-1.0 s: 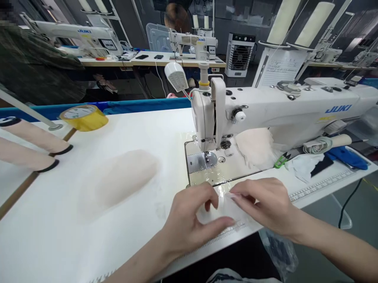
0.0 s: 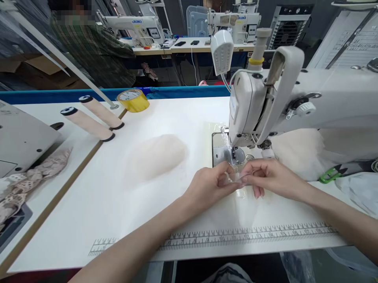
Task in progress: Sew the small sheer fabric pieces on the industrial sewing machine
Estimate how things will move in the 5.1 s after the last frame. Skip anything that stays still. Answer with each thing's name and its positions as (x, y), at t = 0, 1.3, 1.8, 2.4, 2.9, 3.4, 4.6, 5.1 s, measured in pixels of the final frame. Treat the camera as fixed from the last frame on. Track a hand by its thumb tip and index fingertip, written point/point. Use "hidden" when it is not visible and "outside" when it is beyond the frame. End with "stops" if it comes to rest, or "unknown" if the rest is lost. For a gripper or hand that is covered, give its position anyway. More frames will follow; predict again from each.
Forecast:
small sheer fabric piece: (242, 193) (238, 195) (237, 198) (241, 203) (238, 191) (239, 177) (237, 170) (236, 169)
left hand: (241, 184)/(231, 181) (234, 177)/(237, 176) (236, 179)/(234, 181) (237, 185)/(242, 183) (231, 178)/(229, 175) (241, 188)/(241, 172) (240, 179)/(239, 162) (239, 175)/(238, 160)
right hand: (242, 181)/(242, 185) (246, 181)/(239, 176) (245, 182)/(237, 176) (253, 191)/(244, 196) (241, 172)/(239, 176) (241, 161)/(240, 163) (243, 164)/(240, 155) (243, 163)/(240, 152)

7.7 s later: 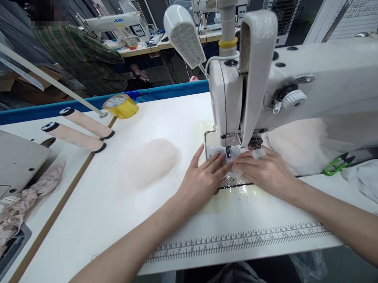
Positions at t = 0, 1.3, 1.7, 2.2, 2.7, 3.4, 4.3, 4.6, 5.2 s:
left hand: (226, 173)/(234, 163) (227, 174)/(232, 164) (226, 171)/(232, 161) (229, 174)/(226, 155) (217, 168)/(230, 161) (230, 177)/(233, 163) (239, 199)/(235, 183) (236, 191)/(231, 184) (237, 191)/(236, 171)
right hand: (243, 164)/(237, 168) (243, 163)/(235, 162) (243, 162)/(233, 159) (243, 161)/(234, 160) (247, 173)/(232, 170) (244, 167)/(238, 161) (247, 171)/(238, 172) (241, 195)/(236, 169) (246, 178)/(237, 178)

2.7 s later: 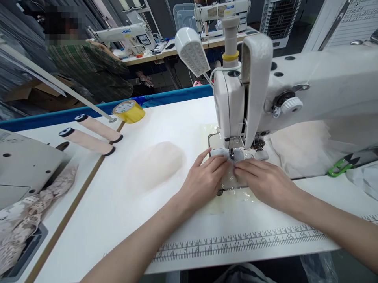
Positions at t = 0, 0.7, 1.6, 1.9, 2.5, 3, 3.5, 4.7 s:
small sheer fabric piece: (230, 172) (235, 169) (235, 173) (236, 173) (238, 170) (234, 166) (235, 164) (232, 163)
left hand: (221, 170)/(233, 163) (233, 179)/(236, 165) (243, 200)/(238, 184) (240, 192)/(235, 185) (241, 192)/(240, 172) (232, 186)/(238, 176) (231, 184)/(237, 172) (232, 183)/(232, 171)
right hand: (250, 174)/(235, 171) (247, 169)/(241, 163) (250, 172)/(241, 173) (245, 196)/(239, 171) (249, 179)/(241, 179) (248, 182)/(240, 184) (248, 179)/(239, 181) (250, 173)/(237, 171)

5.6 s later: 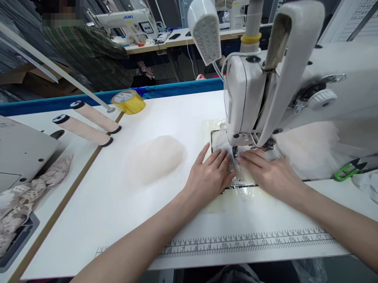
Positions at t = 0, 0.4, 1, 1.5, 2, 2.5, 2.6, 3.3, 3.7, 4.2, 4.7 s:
small sheer fabric piece: (234, 157) (235, 157) (235, 194) (239, 196) (241, 190) (239, 187) (239, 188) (237, 179) (244, 190) (249, 200) (255, 203)
left hand: (236, 172)/(233, 156) (234, 167)/(230, 150) (235, 178)/(233, 191) (238, 174)/(234, 193) (242, 184)/(232, 184) (241, 181)/(230, 180) (241, 182)/(231, 182) (227, 159)/(226, 171) (241, 180)/(249, 171) (250, 191)/(239, 172) (242, 188)/(235, 169)
right hand: (257, 165)/(240, 159) (255, 165)/(241, 158) (254, 171)/(239, 182) (248, 183)/(246, 183) (251, 180)/(247, 181) (254, 186)/(248, 181) (253, 184)/(246, 179) (255, 174)/(256, 173) (248, 181)/(246, 171) (250, 179)/(247, 179) (250, 177)/(268, 190)

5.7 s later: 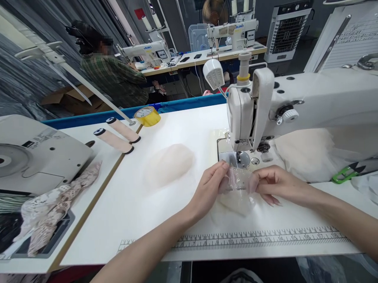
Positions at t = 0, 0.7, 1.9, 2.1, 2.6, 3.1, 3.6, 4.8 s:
small sheer fabric piece: (237, 189) (239, 183) (238, 184) (238, 183) (238, 183) (238, 183) (239, 184) (243, 201)
left hand: (228, 162)/(226, 183) (248, 183)/(240, 181) (239, 179)/(246, 178) (240, 179)/(244, 179) (240, 179)/(244, 179) (240, 179)/(244, 179) (241, 180)/(244, 181) (250, 195)/(255, 196)
right hand: (253, 189)/(253, 195) (252, 177)/(250, 177) (250, 182)/(246, 178) (250, 182)/(246, 179) (250, 181)/(244, 179) (250, 182)/(245, 179) (250, 182)/(244, 179) (261, 202)/(253, 210)

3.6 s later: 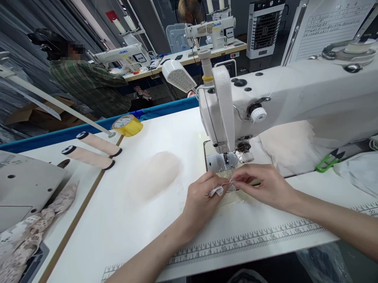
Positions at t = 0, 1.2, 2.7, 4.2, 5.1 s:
small sheer fabric piece: (226, 189) (230, 206) (232, 177) (230, 178) (229, 177)
left hand: (228, 184)/(231, 184) (236, 199)/(241, 200) (230, 185)/(230, 170) (236, 199)/(227, 187) (223, 176)/(230, 173)
right hand: (237, 184)/(231, 183) (248, 205)/(241, 215) (241, 175)/(233, 168) (241, 174)/(229, 172) (234, 171)/(233, 174)

